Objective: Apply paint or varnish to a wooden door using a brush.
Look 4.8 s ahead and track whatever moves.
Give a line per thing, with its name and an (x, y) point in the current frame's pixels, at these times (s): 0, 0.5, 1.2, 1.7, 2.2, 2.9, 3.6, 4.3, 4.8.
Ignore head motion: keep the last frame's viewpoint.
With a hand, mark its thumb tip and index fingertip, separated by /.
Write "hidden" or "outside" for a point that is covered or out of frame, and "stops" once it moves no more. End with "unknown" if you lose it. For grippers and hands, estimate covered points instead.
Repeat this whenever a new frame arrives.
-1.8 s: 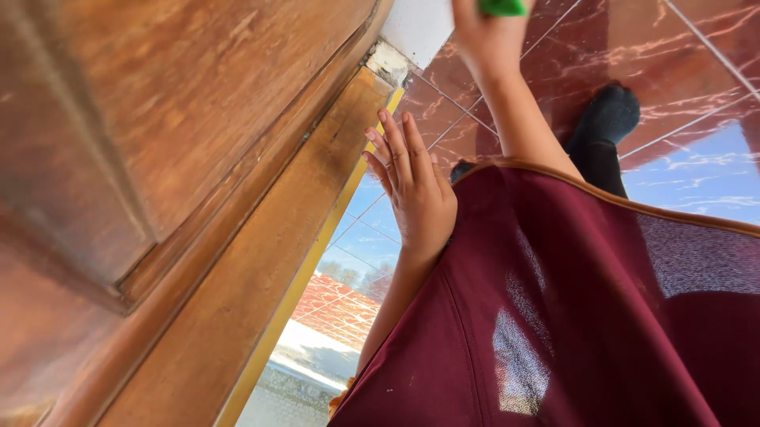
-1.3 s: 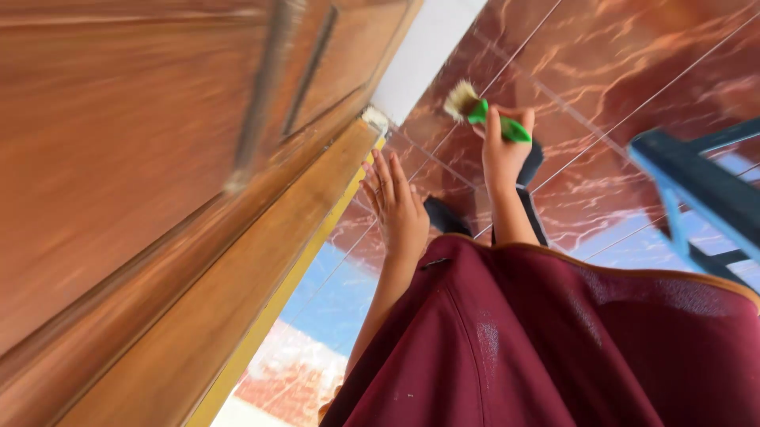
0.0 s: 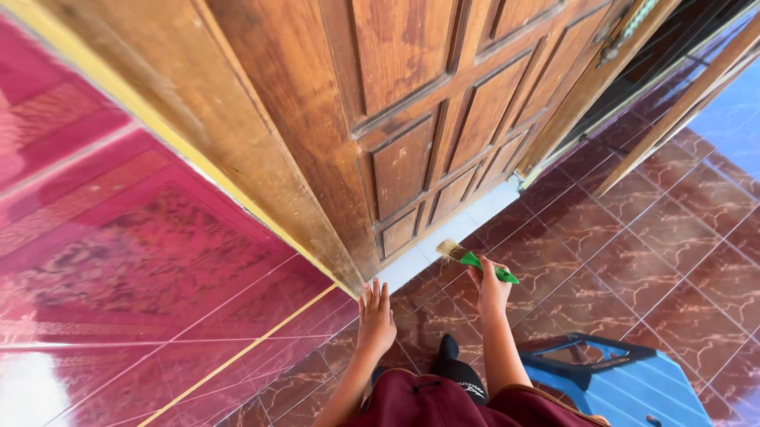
green-handled paintbrush: (474, 261) (461, 244) (435, 201) (407, 193) (311, 172) (338, 176) (327, 164) (339, 156) (301, 207)
left hand: (389, 309)/(383, 281) (391, 294)/(374, 271) (367, 263)/(341, 247) (335, 247)/(309, 231) (329, 244)/(304, 226) (334, 242)/(309, 219) (334, 239)/(309, 215) (330, 237)/(307, 214) (312, 238)/(295, 212)
right hand: (484, 258)/(486, 261) (466, 242)/(470, 240) (441, 195)/(445, 191) (413, 188)/(418, 185) (315, 174)/(322, 164) (333, 167)/(342, 166) (329, 158)/(344, 161) (330, 150)/(340, 153) (301, 214)/(307, 212)

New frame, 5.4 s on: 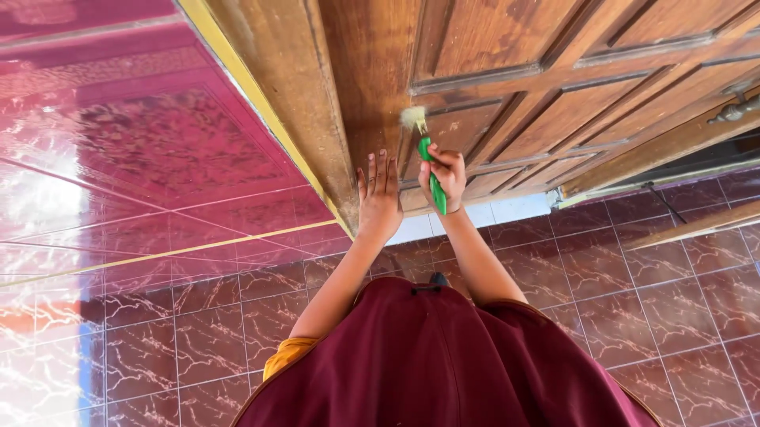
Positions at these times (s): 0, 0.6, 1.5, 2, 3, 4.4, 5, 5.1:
green-handled paintbrush: (426, 154) (452, 162) (503, 138) (500, 85) (512, 99) (455, 112) (390, 142) (390, 142)
left hand: (394, 192)/(390, 158) (395, 195)/(398, 161) (409, 199)/(405, 170) (412, 199)/(407, 170) (397, 200)/(382, 171) (385, 196)/(367, 170) stops
right hand: (423, 159)/(433, 166) (448, 164)/(462, 168) (500, 137)/(512, 144) (480, 106)/(499, 108) (519, 92)/(521, 106) (456, 109)/(462, 119) (383, 147)/(391, 155) (384, 148)/(391, 155)

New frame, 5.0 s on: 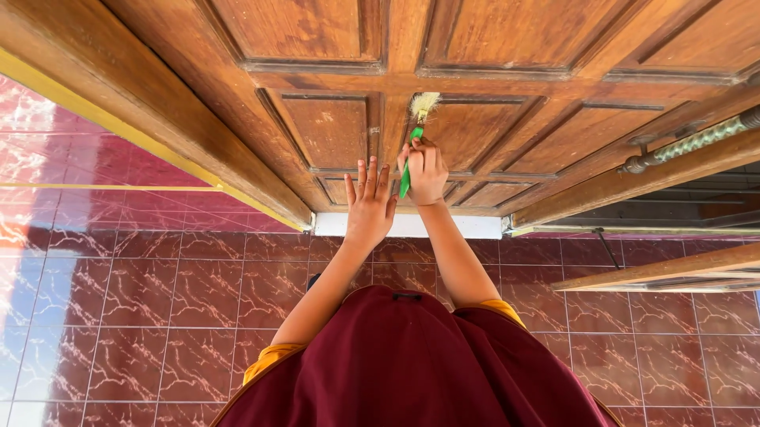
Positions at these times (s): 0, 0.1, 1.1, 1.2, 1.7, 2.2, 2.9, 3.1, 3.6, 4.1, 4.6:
green-handled paintbrush: (416, 140) (417, 139) (405, 171) (407, 148) (402, 166) (405, 170) (404, 171) (422, 192) (423, 143) (530, 140) (436, 151)
left hand: (393, 196)/(382, 165) (392, 195)/(382, 164) (385, 204)/(375, 173) (384, 205)/(374, 174) (382, 201)/(370, 169) (383, 207)/(372, 177) (388, 210)/(377, 177) (389, 212)/(380, 180) (406, 210)/(398, 178) (411, 207)/(405, 174) (421, 211)/(415, 178)
right hand: (408, 143)/(413, 153) (408, 144)/(413, 153) (399, 170)/(406, 174) (401, 151)/(409, 160) (397, 168)/(403, 168) (400, 173)/(405, 181) (401, 176)/(407, 177) (418, 188)/(425, 189) (419, 139)/(427, 143) (526, 131)/(534, 143) (432, 156)/(445, 155)

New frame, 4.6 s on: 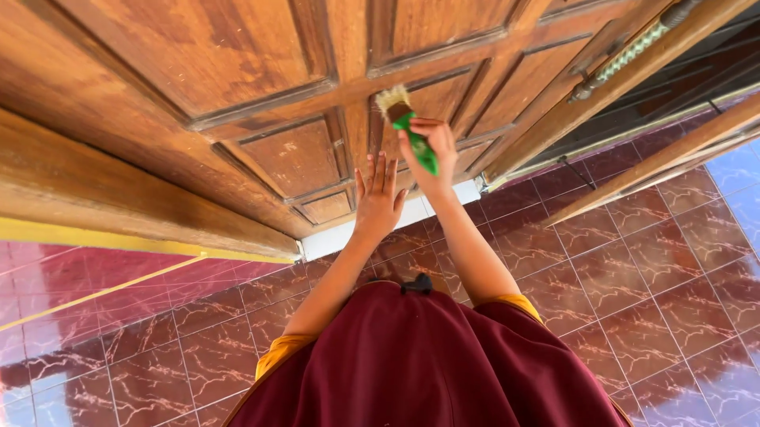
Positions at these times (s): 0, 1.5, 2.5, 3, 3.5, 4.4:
green-handled paintbrush: (407, 128) (414, 165) (439, 121) (430, 120) (449, 128) (464, 121)
left hand: (406, 192)/(393, 160) (390, 187)/(374, 157) (387, 180)/(368, 148) (388, 179)/(369, 148) stops
right hand: (404, 134)/(417, 129) (412, 165)/(418, 165) (433, 116)/(445, 120) (423, 120)/(432, 126) (448, 124)/(453, 131) (457, 117)/(463, 117)

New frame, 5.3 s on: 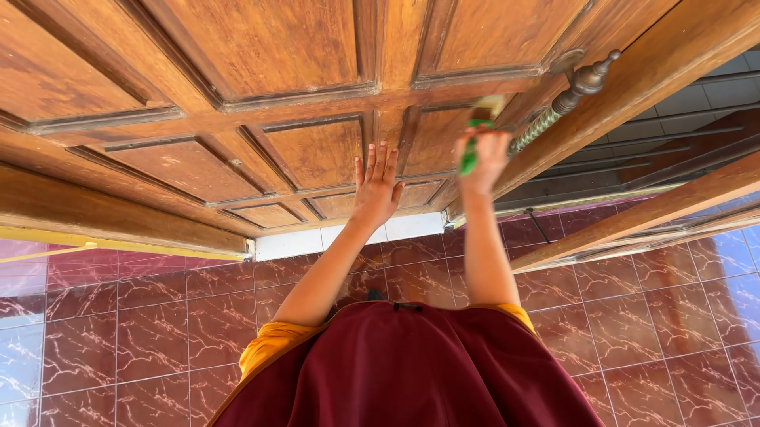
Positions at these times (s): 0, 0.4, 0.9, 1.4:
green-handled paintbrush: (477, 133) (419, 146) (424, 168) (438, 148)
right hand: (471, 128)/(477, 129) (411, 151)/(419, 157) (419, 169)/(426, 170) (433, 151)/(439, 156)

